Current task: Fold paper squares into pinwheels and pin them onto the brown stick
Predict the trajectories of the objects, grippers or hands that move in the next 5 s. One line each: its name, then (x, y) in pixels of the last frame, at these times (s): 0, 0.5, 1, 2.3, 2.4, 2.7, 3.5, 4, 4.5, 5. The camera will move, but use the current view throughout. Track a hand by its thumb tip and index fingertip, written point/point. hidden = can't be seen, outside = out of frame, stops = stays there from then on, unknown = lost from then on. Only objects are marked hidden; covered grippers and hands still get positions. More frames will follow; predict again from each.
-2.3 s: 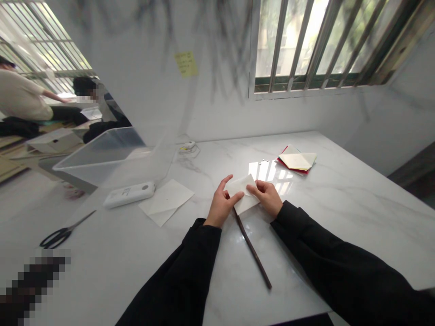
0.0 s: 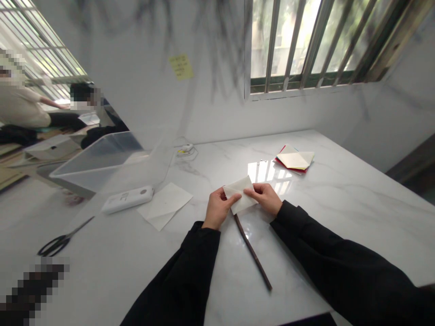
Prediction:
left hand: (243, 194)/(238, 190) (241, 192)/(238, 189) (235, 188)/(232, 187) (235, 191)/(233, 189) (236, 190)/(233, 189) (238, 192)/(235, 190) (241, 193)/(239, 192) stops
right hand: (244, 190)/(245, 197) (244, 190)/(246, 197) (262, 171)/(263, 168) (251, 165)/(253, 166) (252, 167)/(255, 169) (258, 179)/(260, 180) (244, 195)/(244, 194) (243, 196)/(243, 194) (242, 195)/(245, 194) (242, 194)/(245, 184)

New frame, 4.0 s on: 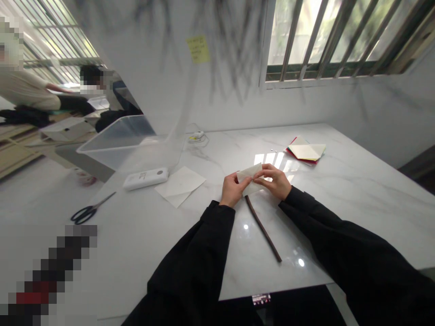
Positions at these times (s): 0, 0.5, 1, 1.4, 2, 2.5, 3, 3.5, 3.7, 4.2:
cream folded paper pinwheel: (250, 177) (251, 176) (251, 175) (252, 175) (252, 174) (252, 174) (252, 175) (252, 175) (252, 176) (264, 168)
right hand: (253, 180)/(253, 178) (253, 178)/(255, 178) (254, 177)/(256, 169) (253, 176)/(255, 170) (254, 176)/(255, 172) (254, 176)/(254, 173) (254, 176)/(255, 173) (254, 176)/(253, 173) (254, 178)/(252, 174) (263, 169)/(262, 165)

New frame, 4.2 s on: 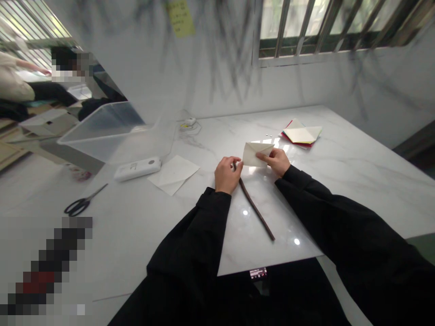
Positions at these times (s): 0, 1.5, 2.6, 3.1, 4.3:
cream folded paper pinwheel: (257, 154) (255, 164) (258, 162) (256, 162) (263, 159)
brown stick: (255, 208) (227, 200) (229, 201) (229, 203) (234, 205)
left hand: (243, 162)/(242, 162) (242, 158)/(239, 152) (250, 166)/(250, 161) (250, 168)/(250, 162) (253, 176)/(252, 170)
right hand: (256, 154)/(255, 152) (255, 167)/(254, 163) (255, 161)/(256, 159) (256, 162)/(253, 157) (264, 160)/(263, 150)

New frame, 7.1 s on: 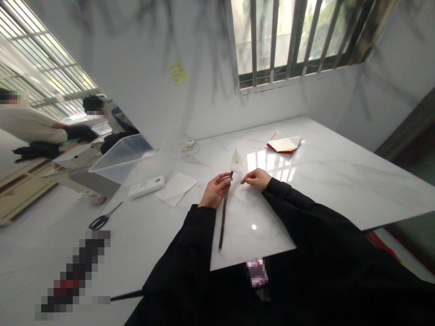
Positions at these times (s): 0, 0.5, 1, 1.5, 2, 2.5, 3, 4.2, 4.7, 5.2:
right hand: (247, 181)/(242, 183) (245, 182)/(238, 180) (246, 179)/(240, 181) (256, 171)/(253, 161) (254, 173)/(250, 168) (254, 175)/(249, 174) (251, 176)/(248, 173) (255, 173)/(251, 160) (256, 175)/(254, 179) (249, 184)/(248, 189)

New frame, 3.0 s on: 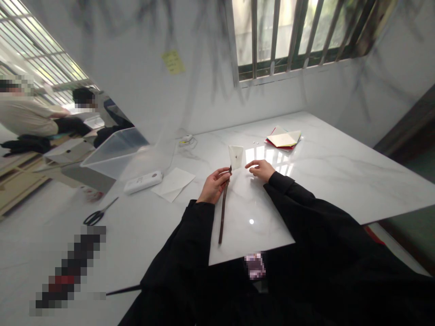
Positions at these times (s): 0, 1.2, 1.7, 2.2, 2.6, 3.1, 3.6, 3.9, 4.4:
cream folded paper pinwheel: (236, 157) (237, 158) (239, 159) (236, 155) (238, 156) (231, 152) (227, 149) (223, 157) (219, 160)
brown stick: (223, 205) (223, 206) (221, 206) (222, 204) (223, 205) (225, 203) (249, 184) (248, 194) (245, 196)
small metal pin: (237, 157) (237, 157) (240, 159) (236, 156) (238, 156) (232, 152) (228, 148) (224, 157) (221, 160)
left hand: (231, 175)/(229, 170) (232, 175)/(230, 171) (233, 176)/(231, 172) (231, 175)/(229, 170) (232, 175)/(230, 170) (229, 172)/(227, 166) (237, 165)/(231, 159) (224, 161)/(223, 156) (219, 158)/(220, 158)
right hand: (250, 172)/(246, 169) (253, 169)/(249, 156) (254, 171)/(252, 175) (247, 179)/(246, 185) (251, 170)/(247, 165) (243, 178)/(242, 179) (238, 175)/(238, 181) (238, 185)/(239, 190) (237, 169)/(233, 172)

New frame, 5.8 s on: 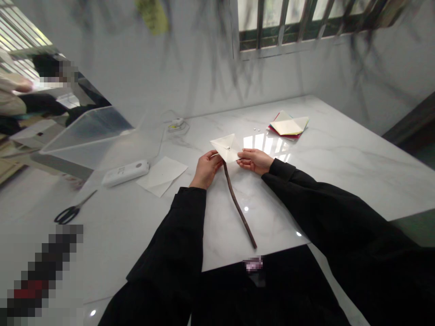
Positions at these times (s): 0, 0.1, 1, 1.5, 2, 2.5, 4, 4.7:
cream folded paper pinwheel: (227, 149) (228, 147) (221, 153) (226, 155) (228, 155) (227, 155) (218, 151) (230, 148)
small metal pin: (228, 149) (231, 146) (222, 152) (229, 154) (233, 155) (232, 155) (248, 144) hidden
left hand: (226, 155)/(223, 152) (222, 156)/(220, 153) (225, 153)/(221, 152) (232, 155)/(227, 151) (231, 154)/(227, 151) (229, 154)/(224, 150) (216, 149)/(216, 150) (226, 152)/(223, 151)
right hand: (236, 155)/(240, 154) (238, 153)/(242, 152) (238, 149)/(240, 142) (231, 156)/(229, 154) (233, 156)/(234, 159) (231, 158)/(233, 160) (251, 146)/(248, 145) (238, 146)/(238, 154)

